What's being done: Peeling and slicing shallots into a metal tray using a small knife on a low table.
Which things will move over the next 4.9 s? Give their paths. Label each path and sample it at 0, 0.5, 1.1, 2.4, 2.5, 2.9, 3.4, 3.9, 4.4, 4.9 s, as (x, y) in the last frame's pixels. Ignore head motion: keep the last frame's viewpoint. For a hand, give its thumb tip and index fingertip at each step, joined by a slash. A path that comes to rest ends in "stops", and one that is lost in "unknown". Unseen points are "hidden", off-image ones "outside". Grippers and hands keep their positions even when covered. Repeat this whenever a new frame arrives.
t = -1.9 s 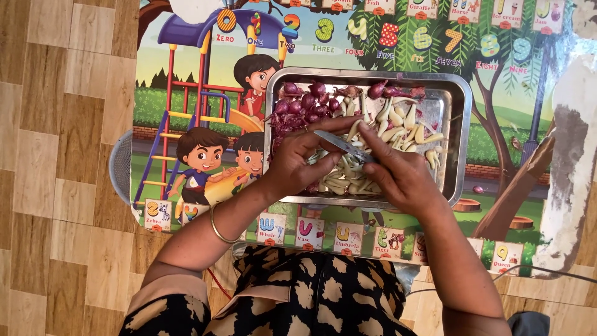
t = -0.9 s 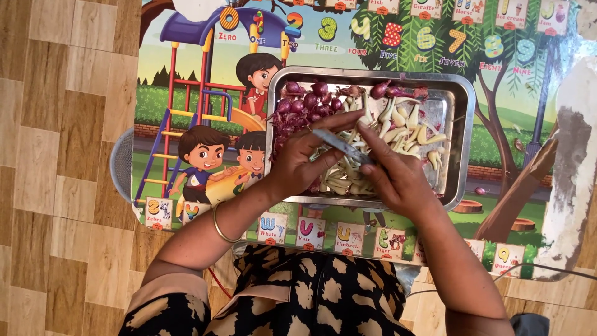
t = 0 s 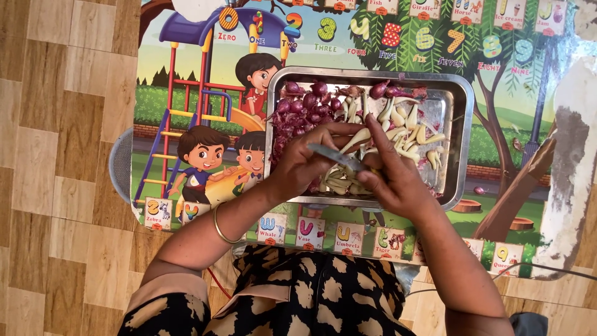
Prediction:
small knife: (354, 164) (356, 160) (370, 150) (362, 156) (354, 164) (359, 153) (354, 165) (358, 156) stops
left hand: (333, 155)/(343, 157) (332, 154)/(338, 157) (327, 150)/(334, 156) (341, 155)/(355, 140) (338, 161)/(342, 154) (336, 159)/(336, 159) (341, 164)/(338, 158) (344, 159)/(350, 154) stops
right hand: (361, 174)/(372, 118) (367, 170)/(373, 119) (375, 164)/(394, 113) (373, 170)/(382, 128) (361, 174)/(372, 120) (369, 165)/(368, 119) (363, 174)/(366, 121) (367, 169)/(367, 124) (362, 169)/(365, 119) (365, 170)/(364, 120)

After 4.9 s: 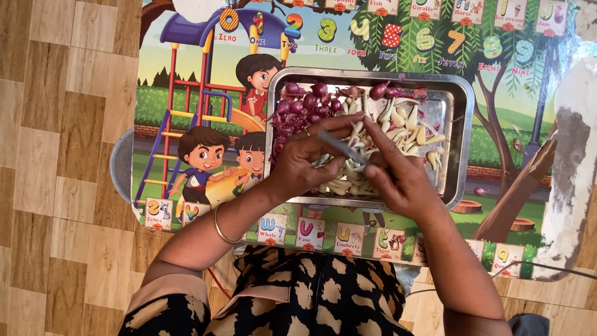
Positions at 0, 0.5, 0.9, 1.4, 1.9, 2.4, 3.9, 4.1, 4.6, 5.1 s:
small knife: (357, 158) (356, 164) (355, 165) (359, 157) (357, 157) (369, 146) (349, 156) (350, 153) (358, 156) (354, 157)
slender pale garlic clove: (355, 132) (357, 133) (357, 133) (358, 132) (356, 131) (345, 144) (336, 160) stops
left hand: (347, 160)/(351, 155) (343, 163)/(347, 157) (346, 165)/(348, 158) (348, 163)/(356, 154) (346, 154)/(346, 148) (336, 157)/(337, 159) (339, 150)/(345, 145) (343, 150)/(345, 152) (342, 144)/(346, 139) (339, 145)/(343, 144)
right hand: (367, 170)/(366, 120) (368, 174)/(370, 120) (367, 175)/(371, 121) (368, 170)/(372, 120) (362, 167)/(369, 120) (378, 160)/(371, 120) (360, 172)/(347, 145) (363, 170)/(351, 144) (370, 169)/(361, 131) (366, 173)/(354, 143)

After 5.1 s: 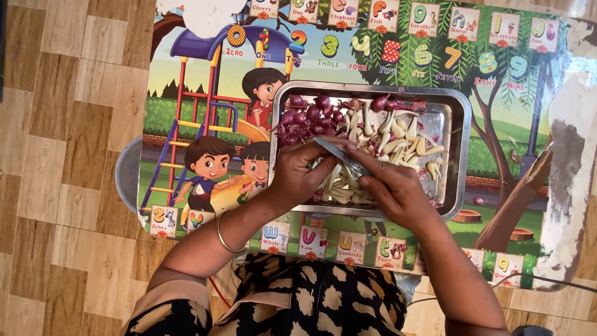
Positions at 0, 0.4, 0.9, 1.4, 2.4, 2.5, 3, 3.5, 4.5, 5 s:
small knife: (354, 166) (357, 165) (356, 152) (352, 162) (352, 159) (353, 158) (358, 153) (349, 158) (356, 155) (355, 153)
slender pale garlic clove: (338, 169) (338, 163) (337, 156) (337, 148) (324, 113) (324, 111) (331, 134) (335, 165) (351, 137) (351, 137)
left hand: (339, 154)/(344, 153) (347, 160)/(348, 157) (340, 164)/(341, 159) (333, 149)/(337, 141) (310, 131)/(313, 128) (312, 127)/(315, 125) (319, 137)/(322, 138) (338, 153)/(339, 153) (334, 155)/(329, 158) (343, 158)/(337, 164)
right hand: (365, 182)/(354, 153) (362, 184)/(353, 154) (363, 171)/(358, 145) (358, 174)/(352, 137) (355, 173)/(365, 129) (355, 174)/(365, 130) (357, 169)/(367, 129) (361, 177)/(352, 146) (362, 169)/(362, 128) (362, 167)/(360, 133)

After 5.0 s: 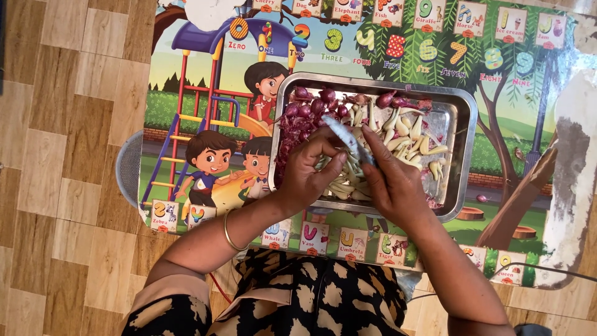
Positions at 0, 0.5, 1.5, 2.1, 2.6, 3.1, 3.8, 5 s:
small knife: (359, 151) (386, 150) (359, 156) (367, 147) (356, 160) (365, 148) (367, 145) (358, 152)
slender pale garlic clove: (355, 134) (354, 137) (355, 137) (349, 145) (355, 138) (349, 146) (349, 141) (340, 138)
left hand: (347, 156)/(340, 162) (350, 153)/(342, 156) (346, 156)/(340, 160) (345, 154)/(343, 157) (345, 153)/(344, 160) (346, 153)/(341, 159) (341, 148)/(338, 150) (344, 147)/(340, 136)
right hand: (366, 166)/(365, 131) (397, 148)/(386, 137) (365, 169)/(364, 130) (375, 164)/(369, 129) (360, 172)/(365, 128) (373, 163)/(366, 132) (376, 164)/(367, 136) (372, 169)/(360, 142)

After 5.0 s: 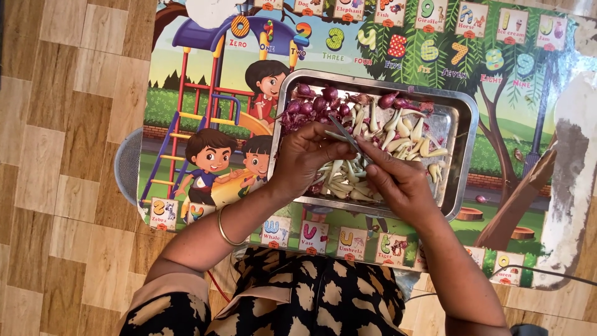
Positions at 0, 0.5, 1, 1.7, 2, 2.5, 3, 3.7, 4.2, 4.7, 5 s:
small knife: (358, 151) (359, 154) (360, 157) (359, 157) (363, 158) (360, 163) (363, 157) (365, 158) (365, 164) (362, 159) (367, 146)
slender pale garlic clove: (340, 137) (341, 136) (344, 140) (345, 137) (347, 141) (345, 139) (346, 139) (344, 138) (347, 140) (348, 136) (353, 142)
left hand: (344, 147)/(340, 135) (345, 148)/(342, 135) (345, 150)/(347, 137) (340, 149)/(349, 134) (344, 151)/(352, 136) (341, 146)/(349, 132) (344, 148)/(349, 135) (346, 148)/(350, 135) (345, 149)/(353, 136) (343, 147)/(357, 133) (343, 152)/(354, 139)

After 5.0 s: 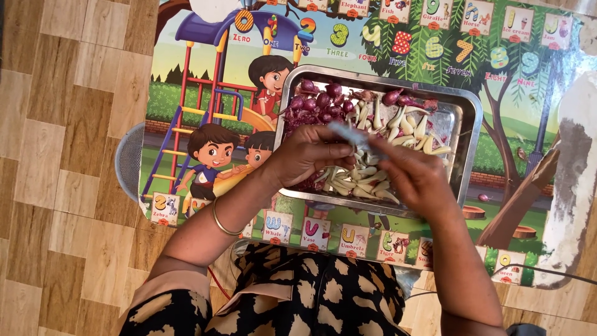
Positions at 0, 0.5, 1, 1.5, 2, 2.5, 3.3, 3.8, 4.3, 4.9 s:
small knife: (368, 145) (399, 130) (361, 156) (399, 133) (360, 154) (366, 153) (367, 159) (369, 153) (405, 131) (363, 158)
slender pale garlic clove: (354, 140) (352, 138) (348, 134) (339, 120) (350, 134) (351, 137) (350, 140) (353, 141) (350, 141) (353, 150)
left hand: (344, 150)/(355, 137) (344, 147)/(356, 127) (352, 158)/(359, 133) (337, 130)/(339, 115) (342, 138)/(350, 128) (342, 138)/(350, 134) (344, 140)/(352, 138) (349, 145)/(361, 131) (348, 145)/(363, 128) (344, 154)/(360, 138)
right hand: (383, 163)/(372, 141) (402, 146)/(396, 137) (373, 174)/(359, 143) (412, 153)/(399, 128) (373, 169)/(365, 133) (380, 167)/(365, 145) (380, 175)/(362, 149) (380, 167)/(367, 145) (412, 144)/(400, 137) (372, 167)/(369, 124)

